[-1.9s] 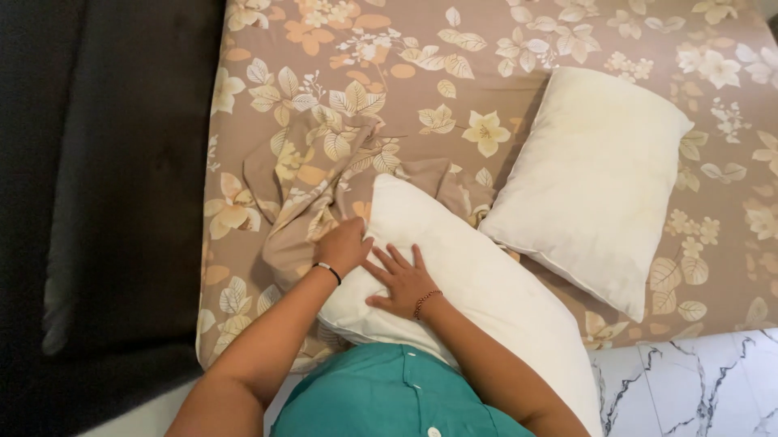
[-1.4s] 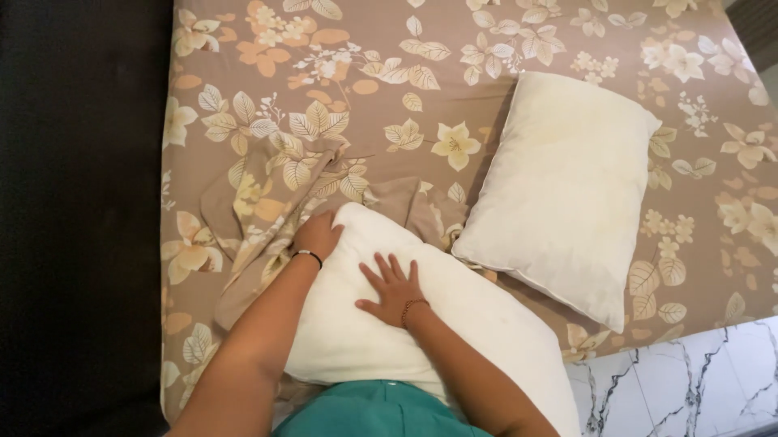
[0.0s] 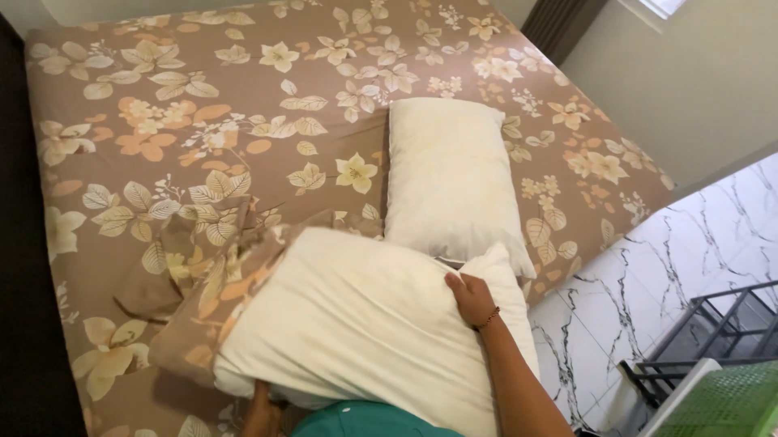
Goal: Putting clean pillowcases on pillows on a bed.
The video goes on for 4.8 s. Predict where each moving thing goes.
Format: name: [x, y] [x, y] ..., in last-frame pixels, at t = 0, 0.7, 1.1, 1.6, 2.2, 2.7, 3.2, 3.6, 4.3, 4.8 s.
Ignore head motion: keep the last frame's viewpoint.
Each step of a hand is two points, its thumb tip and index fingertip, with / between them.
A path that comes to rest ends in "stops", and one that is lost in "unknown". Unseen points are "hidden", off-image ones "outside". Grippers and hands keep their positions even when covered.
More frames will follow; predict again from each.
large white pillow: [371, 322] [429, 268] [435, 219] [424, 212] [412, 211] [404, 227] [423, 225] [422, 227] [431, 217] [429, 222]
brown floral pillowcase: [213, 285] [461, 130] [454, 109] [453, 116] [465, 122] [450, 129] [459, 117] [454, 133] [455, 126] [451, 132]
left hand: [291, 430]/[279, 427] [409, 263]/[392, 226] [451, 232]/[440, 189] [474, 231]/[469, 196] [478, 231]/[472, 196] [464, 231]/[449, 203] [420, 175]/[378, 154] [424, 198]/[392, 175] [387, 189]/[350, 171] [376, 200]/[352, 174]
right hand: [448, 281]/[450, 298] [474, 328]/[471, 346] [512, 238]/[511, 240] [498, 161]/[497, 160] [498, 197]/[501, 186] [442, 190]/[442, 188] [423, 148]/[419, 137] [390, 172]/[394, 169] [481, 184]/[483, 174] [509, 195]/[508, 178]

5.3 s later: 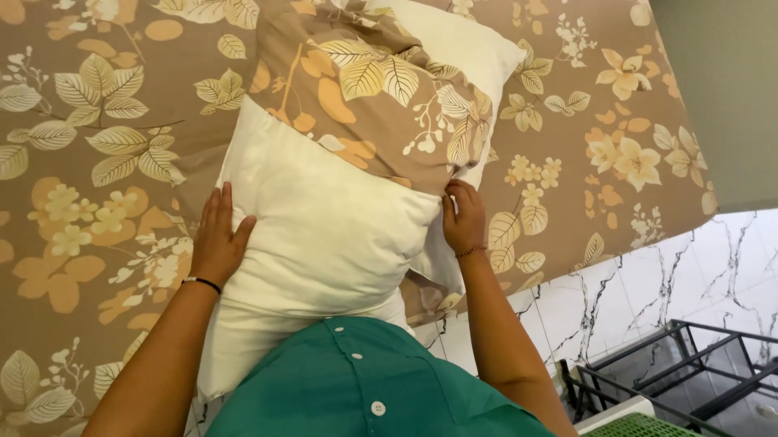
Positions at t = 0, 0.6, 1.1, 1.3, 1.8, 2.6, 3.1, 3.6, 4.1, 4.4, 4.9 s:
large white pillow: [334, 206] [319, 212] [213, 223] [134, 245] [103, 273] [117, 276] [125, 276] [86, 272] [192, 253] [243, 242] [383, 267]
brown floral pillowcase: [371, 97] [367, 90] [145, 7] outside outside outside outside outside [85, 90] [146, 6] [421, 147]
left hand: [253, 220]/[225, 184] [239, 223]/[212, 196] [131, 254]/[125, 226] outside outside [22, 241]/[25, 240] [43, 192]/[47, 193] [2, 293]/outside [114, 301]/[74, 244] [188, 300]/[175, 217] [283, 295]/[286, 246]
right hand: [445, 195]/[447, 191] [389, 250]/[396, 228] [230, 218]/[209, 184] [142, 230]/[120, 204] outside [24, 308]/[12, 242] [11, 338]/[7, 270] [50, 293]/[2, 249] [271, 239]/[270, 232] [338, 313]/[334, 297] [351, 277]/[348, 273]

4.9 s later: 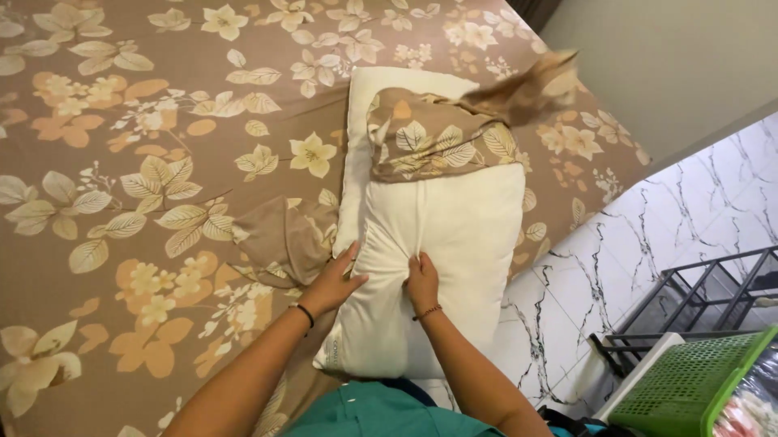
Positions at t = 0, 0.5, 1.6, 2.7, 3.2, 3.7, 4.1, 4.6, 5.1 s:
large white pillow: [438, 237] [445, 212] [440, 214] [424, 227] [434, 203] [416, 213] [431, 203] [437, 206] [428, 194]
brown floral pillowcase: [444, 134] [446, 109] [458, 131] [423, 155] [448, 105] [423, 126] [430, 114] [426, 126] [419, 128]
left hand: [366, 280]/[356, 243] [390, 210]/[382, 183] [371, 186]/[370, 179] [319, 193]/[317, 197] [477, 139]/[477, 118] [512, 159]/[509, 159] [460, 136]/[459, 124] [425, 155]/[421, 144] [370, 153]/[377, 145]
right hand: [412, 257]/[407, 257] [533, 185]/[530, 178] [530, 203]/[530, 204] [514, 177]/[514, 174] [507, 175]/[507, 159] [461, 221]/[460, 189] [500, 180]/[503, 159] [508, 164]/[507, 164] [508, 170]/[516, 171]

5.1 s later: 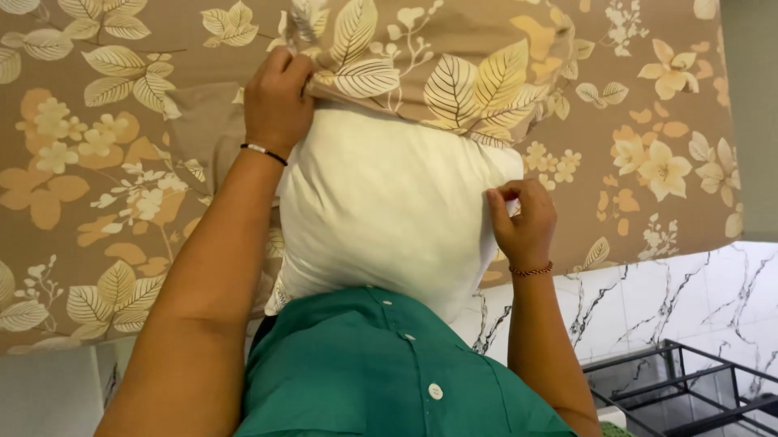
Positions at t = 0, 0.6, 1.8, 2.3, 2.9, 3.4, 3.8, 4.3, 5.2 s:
large white pillow: [395, 164] [382, 209] [382, 188] [401, 190] [401, 188] [403, 188] [404, 185] [411, 184] [425, 214]
brown floral pillowcase: [425, 67] [423, 140] [419, 81] [419, 81] [421, 84] [422, 87] [416, 81] [415, 72] [388, 97]
left hand: [306, 82]/[315, 74] [309, 205]/[313, 200] [243, 278]/[249, 257] [337, 213]/[322, 166] [345, 150]/[349, 136] [346, 167]/[341, 164] [313, 212]/[304, 217] [330, 236]/[309, 190] [324, 222]/[316, 186]
right hand: [492, 189]/[502, 195] [445, 239]/[437, 230] [561, 257]/[597, 232] [551, 183]/[570, 164] [528, 173]/[535, 164] [516, 172]/[519, 166] [518, 239]/[513, 234] [502, 250]/[499, 235] [362, 289]/[362, 274]

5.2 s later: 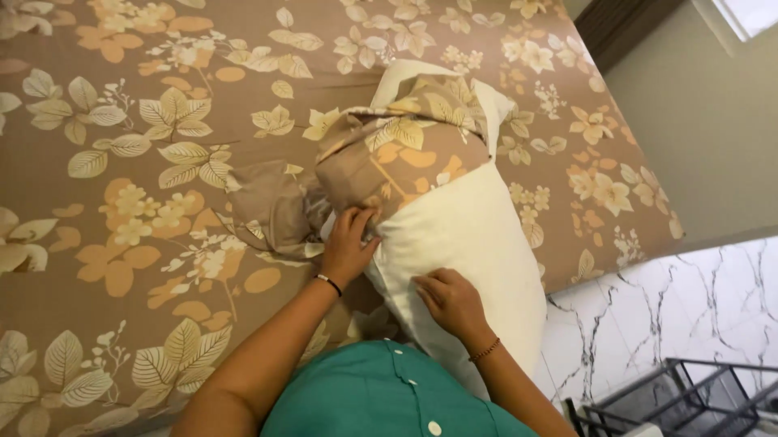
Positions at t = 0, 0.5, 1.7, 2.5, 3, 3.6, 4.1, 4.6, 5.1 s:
large white pillow: [444, 243] [445, 232] [443, 216] [437, 216] [441, 220] [436, 228] [426, 229] [414, 223] [423, 229]
brown floral pillowcase: [407, 152] [399, 161] [366, 176] [359, 175] [360, 184] [356, 176] [362, 184] [356, 188] [375, 187]
left hand: [379, 242]/[373, 213] [382, 222]/[380, 217] [304, 145]/[304, 150] [366, 246]/[359, 245] [383, 264]/[379, 260] [442, 173]/[438, 169] [444, 194]/[440, 196] [452, 201]/[452, 172] [459, 210]/[464, 185]
right hand: [419, 291]/[416, 279] [413, 267]/[392, 256] [414, 245]/[402, 230] [410, 247]/[389, 231] [420, 258]/[400, 238] [452, 217]/[451, 184] [464, 203]/[452, 194] [458, 147]/[456, 144] [491, 182]/[488, 180]

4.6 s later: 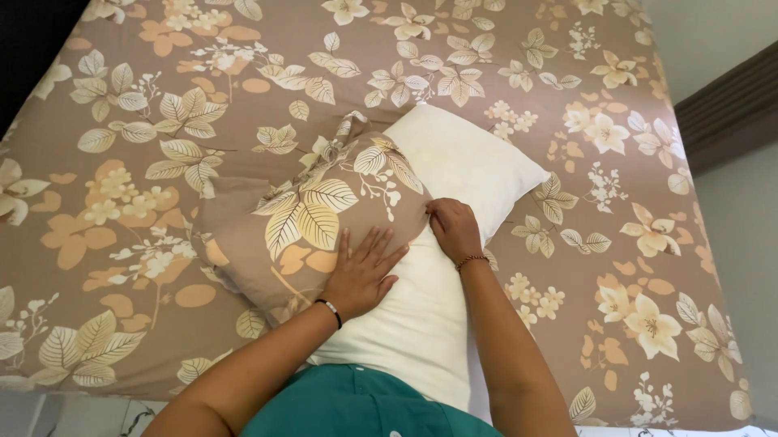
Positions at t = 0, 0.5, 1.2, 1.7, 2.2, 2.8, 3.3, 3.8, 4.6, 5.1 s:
large white pillow: [377, 279] [383, 288] [383, 288] [355, 268] [345, 286] [351, 254] [347, 250] [339, 245] [352, 248] [351, 250]
brown floral pillowcase: [319, 225] [340, 229] [326, 215] [337, 131] [421, 191] [416, 172] [422, 180] [409, 178] [403, 190] [393, 172]
left hand: [395, 277]/[405, 245] [399, 291]/[414, 264] [279, 317]/[293, 310] [265, 211]/[294, 210] [315, 306]/[318, 249] [368, 320]/[384, 282] [366, 319]/[382, 282] [326, 288]/[333, 239] [314, 267]/[315, 230] [298, 260]/[301, 222]
right hand: [432, 215]/[430, 211] [463, 266]/[459, 263] [491, 341]/[487, 343] [441, 431]/[434, 419] [376, 401]/[378, 398] [435, 271]/[446, 261] [423, 288]/[423, 285] [401, 274]/[404, 268] [302, 217]/[304, 211] [364, 253]/[365, 240]

